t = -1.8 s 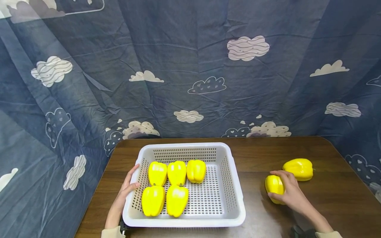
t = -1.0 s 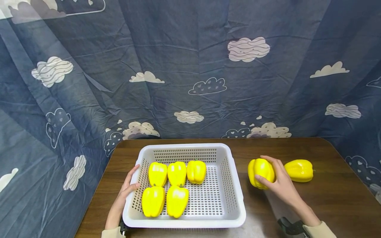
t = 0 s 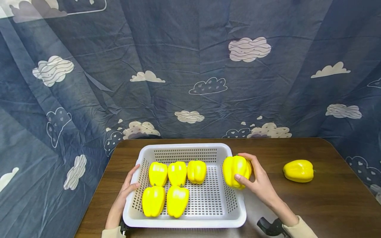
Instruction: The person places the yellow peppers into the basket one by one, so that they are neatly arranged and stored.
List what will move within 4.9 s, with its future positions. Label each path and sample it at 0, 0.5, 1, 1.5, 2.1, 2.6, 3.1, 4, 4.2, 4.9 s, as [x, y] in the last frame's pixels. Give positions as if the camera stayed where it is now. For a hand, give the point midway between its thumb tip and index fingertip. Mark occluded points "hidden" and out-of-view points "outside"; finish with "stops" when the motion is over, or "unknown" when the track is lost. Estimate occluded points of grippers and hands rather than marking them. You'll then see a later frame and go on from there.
yellow bell pepper: [237, 172] [225, 177] [210, 186] [201, 198] [198, 203] stops
right hand: [242, 164] [230, 168] [217, 178] [208, 189] [206, 196] [208, 189] [228, 172] [270, 161] [277, 160] [292, 162]

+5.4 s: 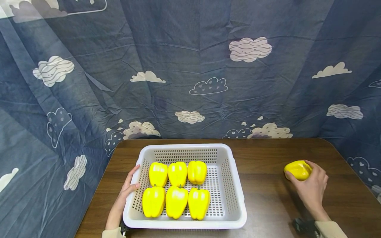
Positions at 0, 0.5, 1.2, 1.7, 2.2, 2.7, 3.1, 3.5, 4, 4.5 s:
yellow bell pepper: [298, 171] [289, 169] [280, 167] [277, 167] [271, 165] [261, 161] [255, 159] [246, 161] [231, 168] [221, 173]
right hand: [301, 167] [295, 166] [285, 166] [282, 166] [275, 163] [266, 160] [259, 159] [250, 160] [235, 166] [225, 172]

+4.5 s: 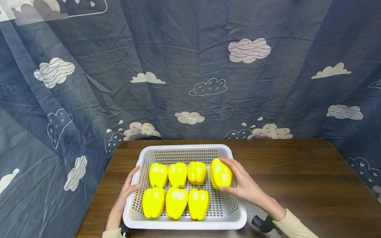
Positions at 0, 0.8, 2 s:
yellow bell pepper: [221, 174] [216, 180] [215, 188]
right hand: [224, 173] [218, 179] [220, 176]

